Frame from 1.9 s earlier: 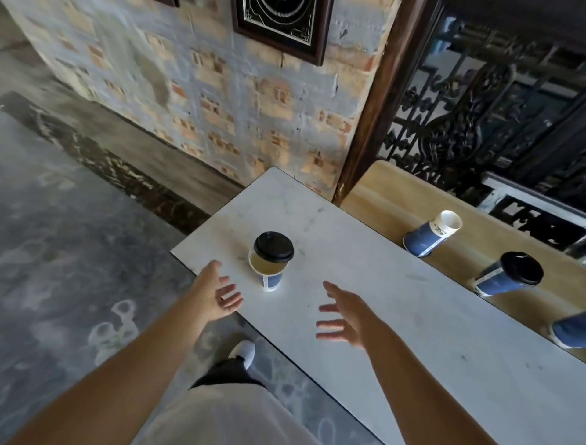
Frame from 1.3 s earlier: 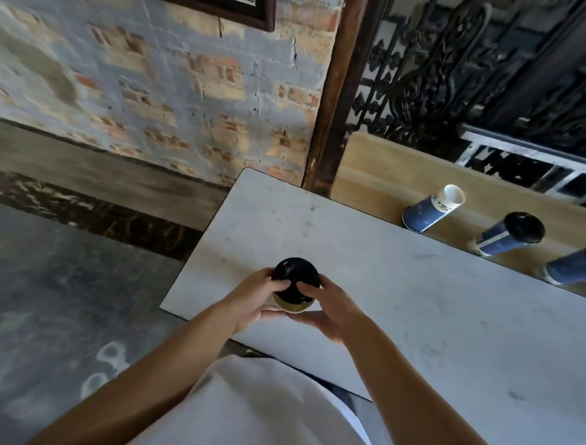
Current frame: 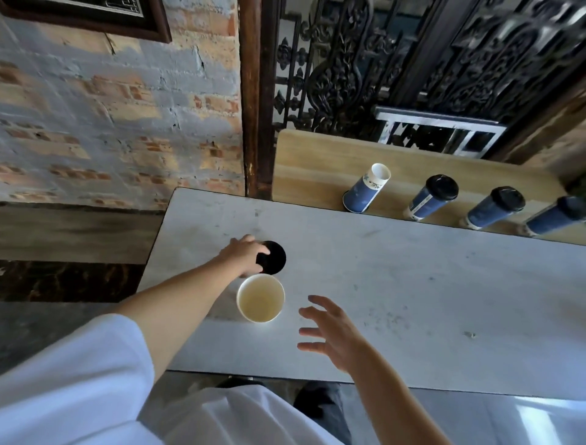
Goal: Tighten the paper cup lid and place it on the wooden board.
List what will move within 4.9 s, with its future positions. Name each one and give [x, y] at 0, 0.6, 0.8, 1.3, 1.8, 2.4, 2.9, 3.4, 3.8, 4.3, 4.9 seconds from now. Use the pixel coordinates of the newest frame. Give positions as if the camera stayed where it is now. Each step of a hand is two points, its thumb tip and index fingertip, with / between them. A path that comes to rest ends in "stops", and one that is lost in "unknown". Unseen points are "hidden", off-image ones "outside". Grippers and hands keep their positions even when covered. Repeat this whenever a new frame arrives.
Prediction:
blue and white paper cup: [261, 299] [261, 299] [261, 299] [242, 307] [247, 304] [258, 306] [259, 305] [263, 316] [262, 316] [263, 320] [272, 327]
black plastic cup lid: [270, 257] [233, 229] [248, 267] [251, 296] [255, 295] [261, 301] [260, 300] [263, 312] [261, 313] [261, 316] [271, 326]
left hand: [259, 268]/[267, 252] [223, 227]/[221, 233] [235, 244]/[243, 258] [234, 292]/[240, 295] [237, 294]/[245, 293] [239, 288]/[243, 292] [240, 287]/[257, 276] [249, 286]/[249, 301] [247, 287]/[250, 297] [240, 296]/[250, 303] [253, 300]/[249, 316]
right hand: [300, 310]/[304, 297] [284, 287]/[296, 258] [236, 295]/[240, 232] [244, 316]/[249, 268] [240, 307]/[258, 263] [285, 290]/[271, 292] [281, 287]/[270, 289] [289, 304]/[276, 304] [285, 300]/[271, 300] [287, 317]/[274, 311] [295, 313]/[276, 315]

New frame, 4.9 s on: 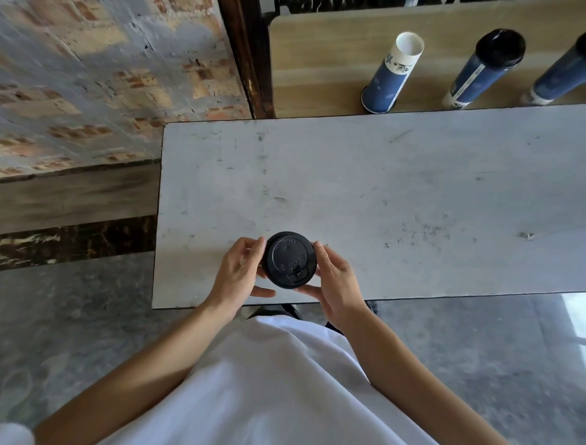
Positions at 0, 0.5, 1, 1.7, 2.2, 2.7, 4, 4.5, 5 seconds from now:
blue and white paper cup: [289, 262] [289, 257] [271, 255] [262, 237] [267, 249] [260, 233] [264, 224] [331, 218] [381, 162]
black plastic cup lid: [289, 260] [289, 254] [271, 252] [269, 267] [268, 252] [260, 230] [264, 220] [309, 183] [347, 156]
left hand: [265, 237]/[266, 253] [260, 234]/[265, 244] [243, 234]/[251, 241] [249, 238]/[247, 251] [251, 228]/[255, 233] [242, 205]/[250, 219] [237, 199]/[257, 203] [276, 176]/[309, 196] [322, 220]/[296, 212]
right hand: [315, 243]/[295, 248] [317, 239]/[298, 241] [298, 237]/[281, 236] [289, 243]/[278, 244] [293, 235]/[280, 233] [285, 212]/[269, 210] [291, 208]/[274, 206] [319, 226]/[323, 180] [372, 178]/[366, 148]

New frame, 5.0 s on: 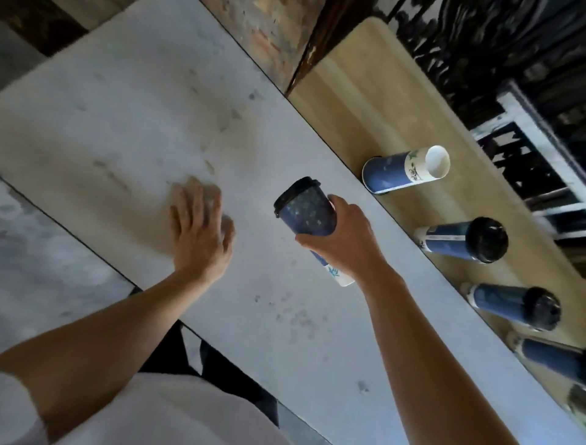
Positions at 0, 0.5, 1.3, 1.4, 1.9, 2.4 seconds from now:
blue and white paper cup: [316, 229] [404, 151] [386, 180] [392, 179] [342, 102] [347, 109]
black plastic cup lid: [296, 195] [348, 177] [339, 199] [342, 195] [364, 53] [378, 85]
right hand: [293, 236]/[320, 205] [392, 157]/[381, 135] [380, 187]/[373, 169] [381, 186]/[372, 166] [327, 107]/[364, 82] [336, 112]/[374, 101]

